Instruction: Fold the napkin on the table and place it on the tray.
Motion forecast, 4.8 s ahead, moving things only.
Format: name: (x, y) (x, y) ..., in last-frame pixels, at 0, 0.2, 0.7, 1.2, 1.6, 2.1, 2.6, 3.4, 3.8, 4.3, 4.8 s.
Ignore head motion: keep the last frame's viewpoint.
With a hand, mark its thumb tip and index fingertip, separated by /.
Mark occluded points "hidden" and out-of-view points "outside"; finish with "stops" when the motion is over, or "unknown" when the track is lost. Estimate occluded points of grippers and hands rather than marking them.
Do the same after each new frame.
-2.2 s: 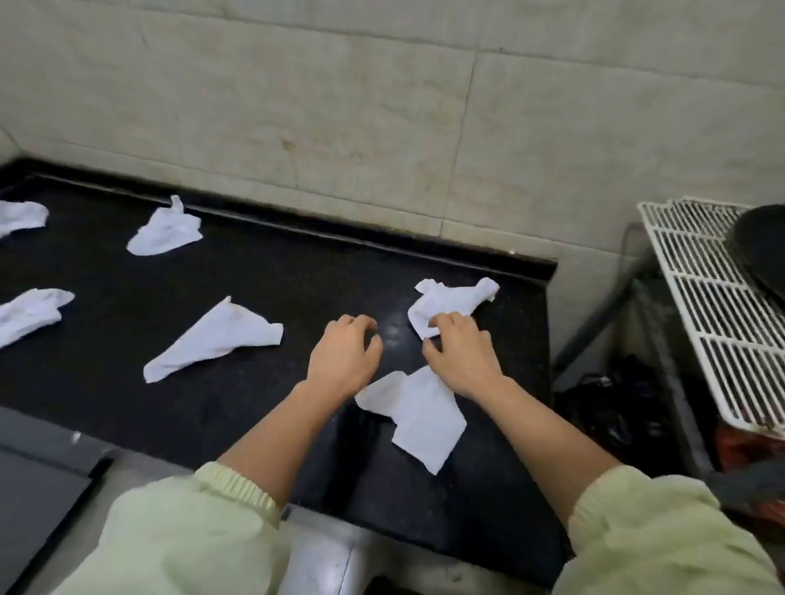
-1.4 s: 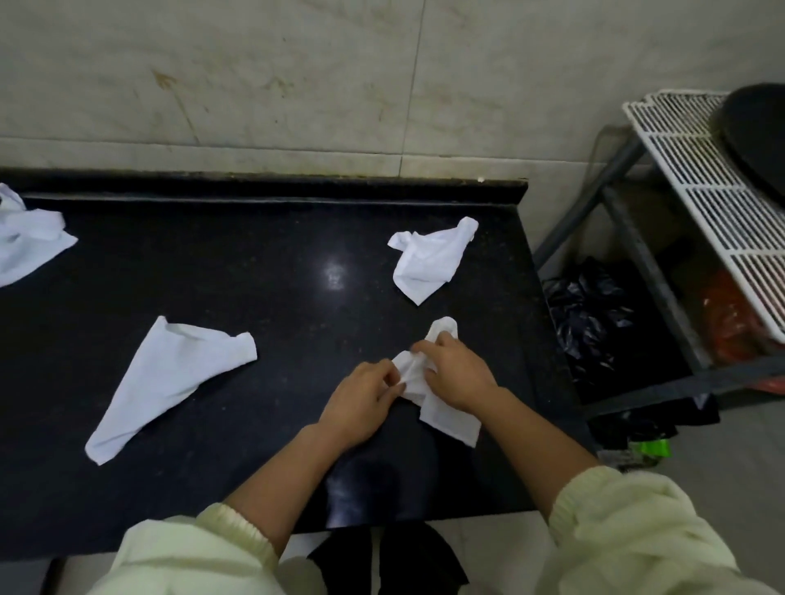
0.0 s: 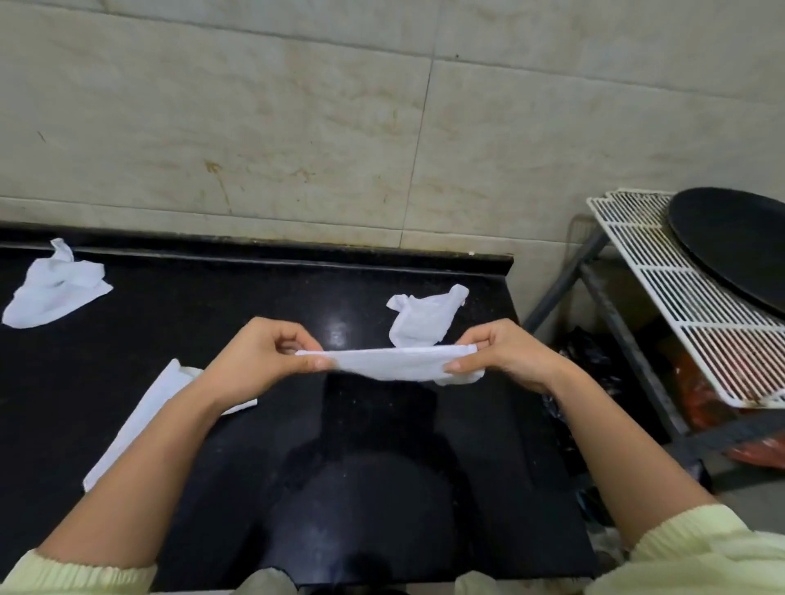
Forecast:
white cloth napkin: (392, 363) (384, 425) (384, 437) (384, 426) (385, 424) (382, 426) (381, 427) (343, 424) (343, 417) (339, 426) (342, 429)
left hand: (339, 363)/(325, 362) (342, 461)/(324, 455) (334, 431)/(335, 426) (331, 396)/(326, 402) (333, 393)/(318, 391) (337, 443)/(317, 424) (338, 444)/(317, 425) (323, 448)/(316, 428) (309, 420)/(316, 426) (316, 438)/(308, 427) (329, 431)/(306, 438)
right hand: (448, 371)/(452, 366) (450, 449)/(450, 441) (438, 430)/(444, 430) (432, 401)/(442, 409) (440, 396)/(452, 401) (433, 440)/(446, 441) (434, 439)/(447, 441) (348, 410)/(359, 406) (324, 429)/(328, 424) (369, 413)/(360, 424) (371, 433)/(381, 434)

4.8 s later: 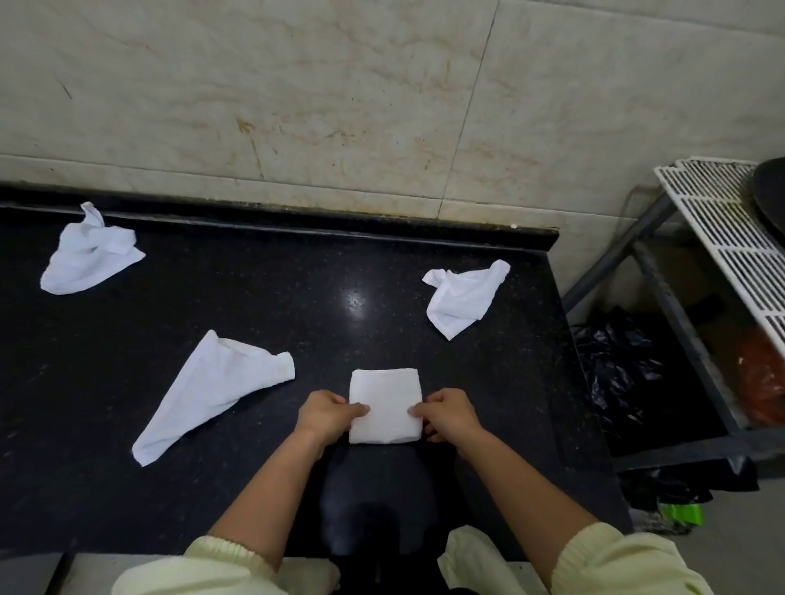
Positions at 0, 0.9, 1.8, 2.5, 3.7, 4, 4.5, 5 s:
white cloth napkin: (385, 406) (422, 336) (747, 187) outside outside stops
left hand: (369, 407)/(346, 413) (401, 349)/(411, 343) outside outside (689, 175)/(685, 168) (495, 251)/(492, 242) (427, 308)/(424, 313) (450, 292)/(444, 284)
right hand: (412, 410)/(421, 411) (442, 332)/(427, 317) outside outside (735, 196)/(734, 180) (550, 265)/(550, 260) (479, 291)/(478, 290) (471, 289)/(478, 276)

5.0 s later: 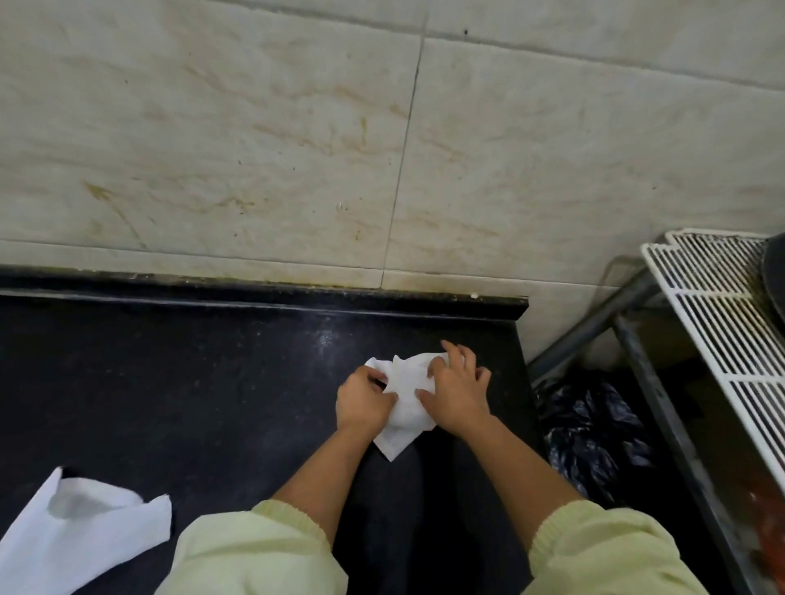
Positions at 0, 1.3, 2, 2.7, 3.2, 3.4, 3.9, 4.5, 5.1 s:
white cloth napkin: (407, 400) (444, 458) (392, 385) (371, 502) (362, 467) (363, 463) (361, 465) (362, 472) (359, 472)
left hand: (392, 392)/(385, 379) (394, 455)/(378, 470) (307, 385)/(301, 378) (305, 528)/(291, 538) (292, 452)/(289, 465) (293, 441)/(285, 454) (319, 493)/(288, 484) (308, 510)/(290, 492) (293, 508)/(283, 488)
right hand: (419, 384)/(429, 363) (469, 407)/(474, 403) (483, 342)/(471, 337) (436, 471)/(450, 483) (425, 419)/(429, 422) (426, 416)/(429, 420) (420, 467)/(432, 476) (428, 473)/(454, 468) (423, 455)/(427, 454)

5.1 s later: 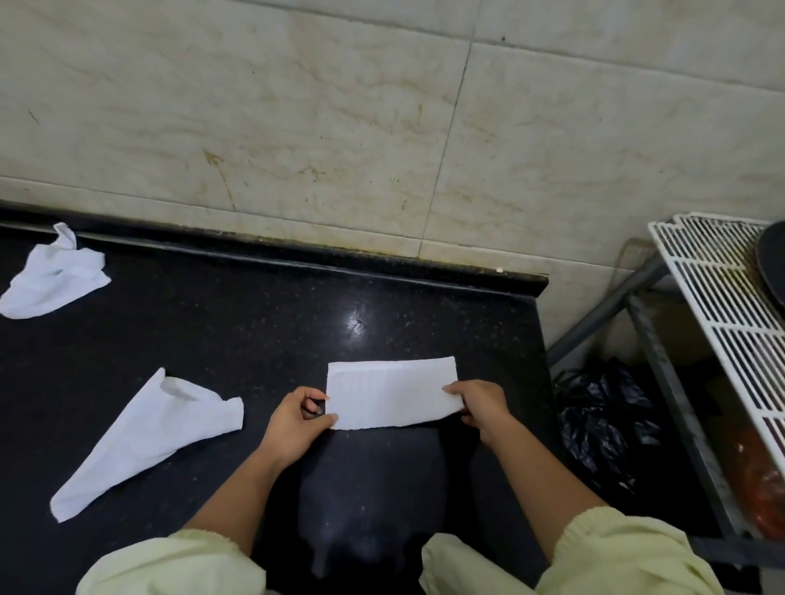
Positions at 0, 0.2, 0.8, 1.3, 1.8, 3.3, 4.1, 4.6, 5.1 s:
white cloth napkin: (392, 393) (386, 393) (355, 386) (354, 386) (358, 393) (473, 326) outside outside outside
left hand: (336, 419)/(329, 403) (335, 420)/(328, 403) (323, 400)/(327, 399) (335, 398)/(326, 403) (334, 397)/(329, 405) (442, 326)/(451, 307) outside outside outside
right hand: (445, 389)/(449, 391) (431, 384)/(439, 379) (340, 400)/(346, 393) (354, 395)/(344, 403) (394, 392)/(394, 387) (505, 319)/(500, 313) outside outside outside

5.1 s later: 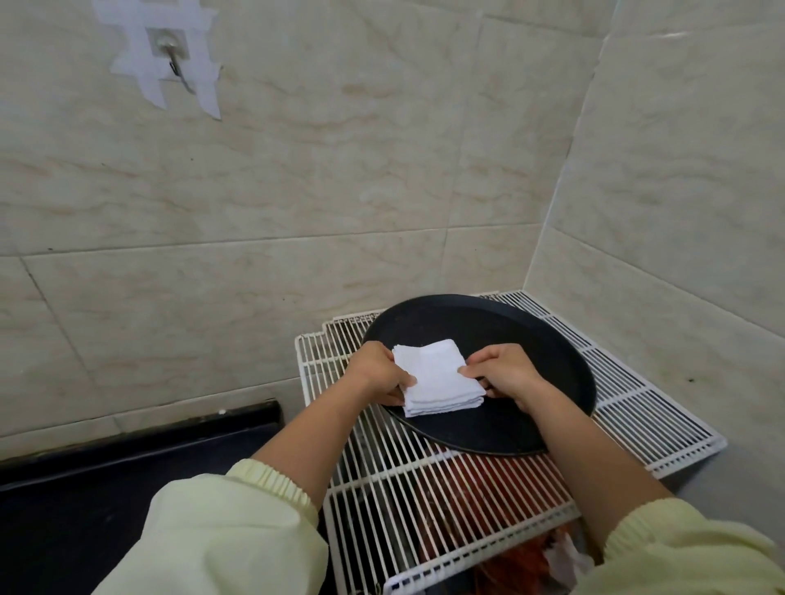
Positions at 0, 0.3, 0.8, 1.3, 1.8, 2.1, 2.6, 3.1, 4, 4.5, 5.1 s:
white cloth napkin: (437, 375) (430, 381) (401, 413) hidden hidden hidden hidden hidden hidden hidden hidden
left hand: (412, 382)/(402, 371) (383, 364)/(374, 353) (24, 540)/(34, 525) outside outside outside outside outside outside outside outside
right hand: (460, 371)/(465, 365) (433, 351)/(433, 343) (109, 528)/(119, 513) outside outside outside outside outside outside outside outside

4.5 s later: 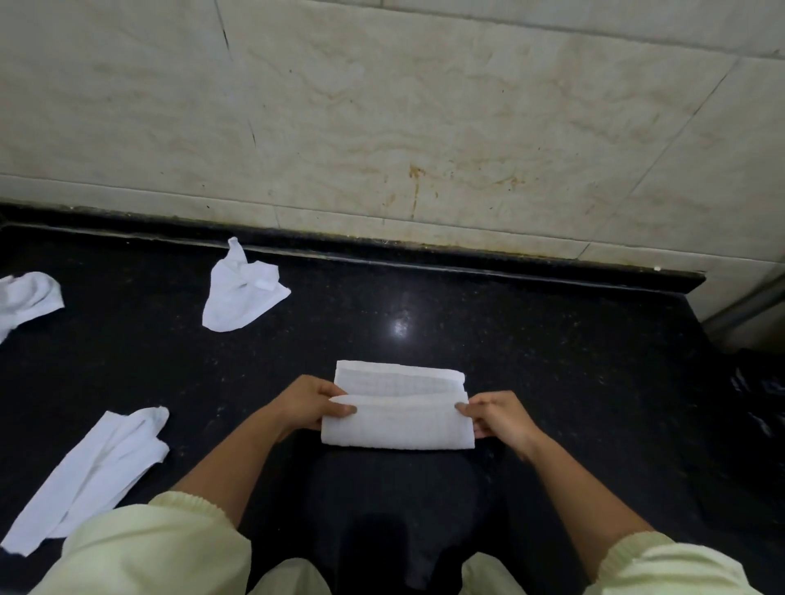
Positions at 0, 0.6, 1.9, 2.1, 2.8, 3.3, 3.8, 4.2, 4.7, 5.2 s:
white cloth napkin: (399, 407) (398, 397) (397, 396) (399, 398) (406, 408) (376, 407) stops
left hand: (356, 408)/(354, 405) (353, 356)/(346, 362) (349, 405)/(324, 409) (349, 409)/(323, 413) (346, 420)/(338, 435) (345, 421)/(338, 431) (342, 421)/(340, 430) (326, 411)/(332, 432) (350, 430)/(335, 426) (353, 433)/(337, 434)
right hand: (457, 407)/(460, 420) (457, 378)/(467, 399) (453, 409)/(476, 416) (445, 414)/(466, 423) (468, 403)/(469, 408) (390, 399)/(397, 396) (356, 418)/(352, 410) (371, 410)/(363, 412) (409, 408)/(399, 394) (412, 394)/(407, 376)

